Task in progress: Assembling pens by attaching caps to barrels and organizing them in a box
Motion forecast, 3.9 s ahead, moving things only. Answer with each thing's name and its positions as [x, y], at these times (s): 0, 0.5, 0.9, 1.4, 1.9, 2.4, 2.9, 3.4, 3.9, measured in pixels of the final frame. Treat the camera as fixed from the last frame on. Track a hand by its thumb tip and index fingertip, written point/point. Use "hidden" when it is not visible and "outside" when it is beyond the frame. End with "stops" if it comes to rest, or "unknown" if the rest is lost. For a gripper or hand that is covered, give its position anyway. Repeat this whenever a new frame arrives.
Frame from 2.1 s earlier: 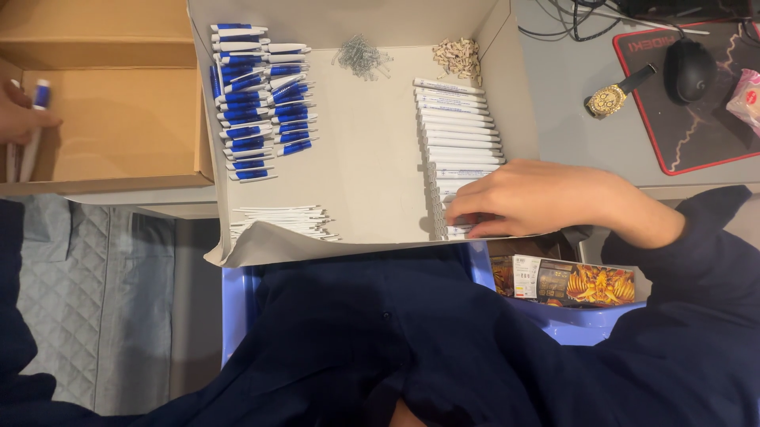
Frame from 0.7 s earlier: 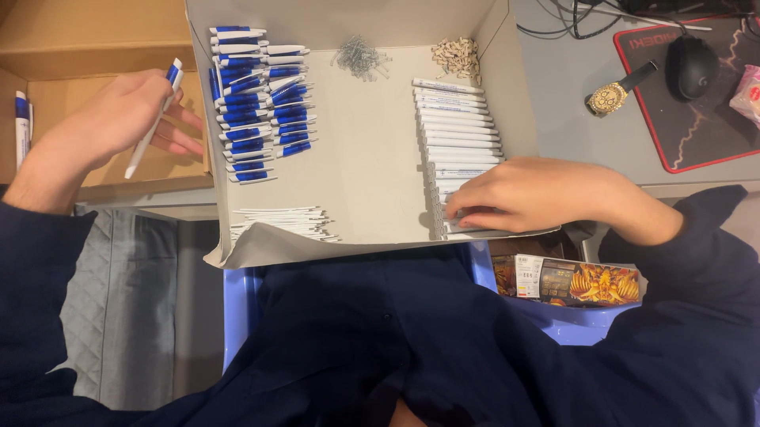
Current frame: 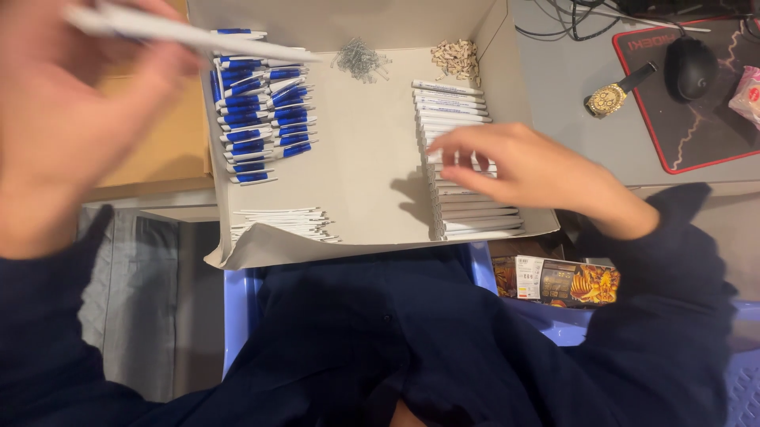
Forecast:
white pen barrel: [243, 46] [411, 150] [407, 163] [415, 162] stops
blue pen cap with white clip: [119, 23] [340, 145] [345, 172] [352, 168] stops
left hand: [184, 39]/[160, 28] [359, 159]/[365, 146] [336, 184]/[349, 158] [342, 184]/[352, 161] [340, 180]/[354, 169] [340, 181]/[355, 175] [338, 180]/[355, 173] [338, 178]/[354, 175] [338, 176]/[353, 179]
right hand: [448, 175]/[429, 156] [425, 160]/[408, 156] [442, 165]/[443, 175] [451, 151]/[458, 184] [449, 152]/[455, 184] [447, 153]/[457, 178] [448, 154]/[453, 177] [449, 155]/[445, 176] [447, 159]/[445, 175]

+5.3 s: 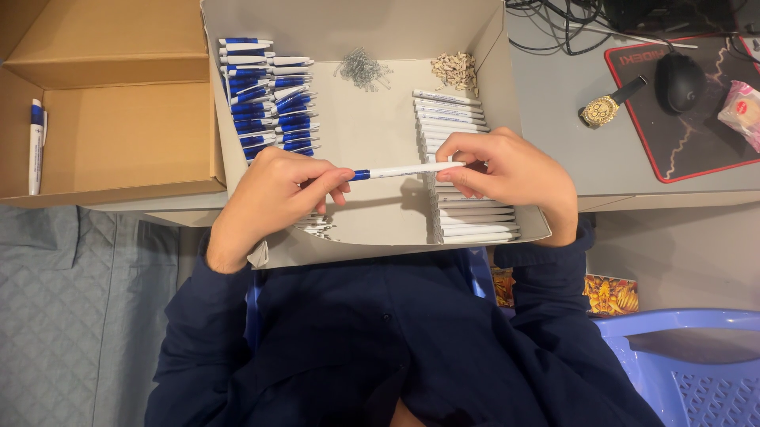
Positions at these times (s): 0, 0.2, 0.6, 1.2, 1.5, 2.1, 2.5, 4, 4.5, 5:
left hand: [344, 172]/[345, 200] [345, 170]/[342, 201] [344, 164]/[340, 203] [347, 182]/[357, 164] [348, 180]/[358, 165] [346, 176]/[357, 175] [345, 173]/[352, 187] [356, 185]/[359, 151] [348, 183]/[359, 165] [346, 174]/[356, 180]
right hand: [447, 171]/[441, 171] [447, 173]/[437, 167] [447, 170]/[434, 165] [452, 151]/[444, 175] [452, 153]/[445, 175] [447, 159]/[438, 167] [448, 160]/[441, 165] [449, 161]/[437, 159] [449, 154]/[442, 175] [449, 161]/[439, 167]

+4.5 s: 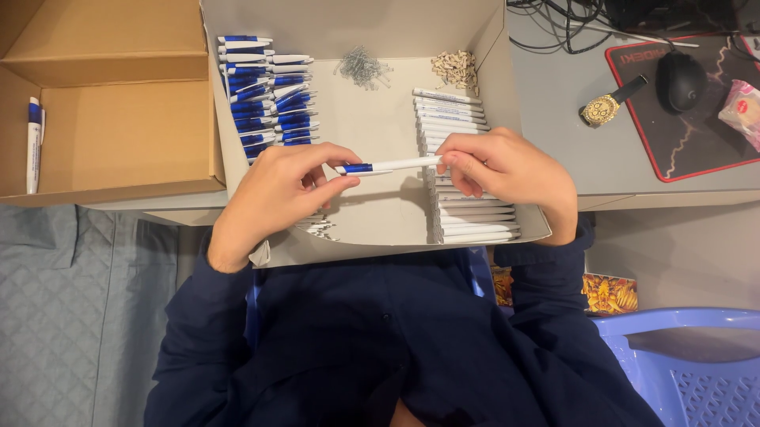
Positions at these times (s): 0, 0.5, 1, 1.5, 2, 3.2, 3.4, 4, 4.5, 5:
blue pen cap with white clip: [355, 168] [359, 167] [358, 169] [358, 171] [357, 174] [359, 166] [359, 165] [334, 139] [349, 83] [440, 32]
left hand: [348, 182]/[360, 164] [346, 173]/[356, 179] [345, 161]/[345, 197] [346, 159]/[340, 196] [353, 187]/[358, 159] [346, 168]/[354, 177] [344, 165]/[352, 176] [324, 150]/[333, 134] [340, 89]/[336, 74] [401, 21]/[412, 28]
right hand: [449, 153]/[443, 174] [449, 159]/[440, 165] [449, 166]/[441, 162] [449, 167]/[439, 160] [451, 153]/[446, 175] [450, 166]/[439, 159] [450, 167]/[439, 159] [454, 161]/[440, 154] [446, 168]/[441, 166] [447, 165]/[443, 169]

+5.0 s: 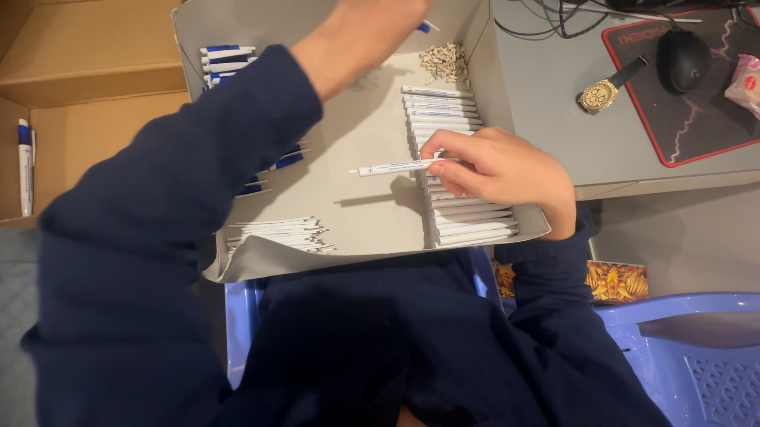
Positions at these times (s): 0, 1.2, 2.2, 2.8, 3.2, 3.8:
blue pen cap with white clip: [425, 26] [288, 43] hidden hidden hidden hidden
left hand: [384, 17]/[395, 24] [235, 41]/[246, 51] [363, 365]/[381, 383] outside outside [349, 193]/[355, 161]

